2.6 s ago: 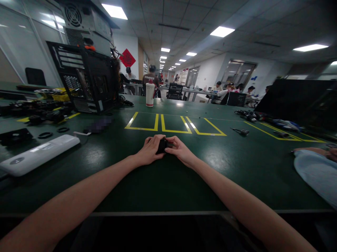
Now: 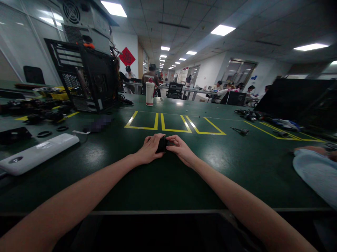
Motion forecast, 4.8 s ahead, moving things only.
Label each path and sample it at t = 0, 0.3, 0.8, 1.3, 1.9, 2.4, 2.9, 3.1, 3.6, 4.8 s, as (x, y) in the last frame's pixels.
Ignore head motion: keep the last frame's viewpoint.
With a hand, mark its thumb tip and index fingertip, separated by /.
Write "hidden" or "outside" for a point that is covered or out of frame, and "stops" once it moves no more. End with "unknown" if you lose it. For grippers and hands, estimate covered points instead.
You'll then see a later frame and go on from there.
small black plastic housing: (161, 145) (161, 145) (164, 140) (171, 140) (142, 231) (104, 200) (77, 178) (126, 153) (165, 138) (164, 142)
black threaded ring: (167, 143) (169, 143) (175, 144) (183, 146) hidden hidden hidden hidden (168, 137) (169, 140)
left hand: (163, 153)/(166, 137) (164, 152)/(166, 136) (168, 145)/(164, 133) (176, 147)/(172, 135) (148, 249)/(154, 216) unknown
right hand: (168, 149)/(168, 140) (170, 145)/(169, 138) (172, 148)/(171, 141) (180, 152)/(179, 142) unknown

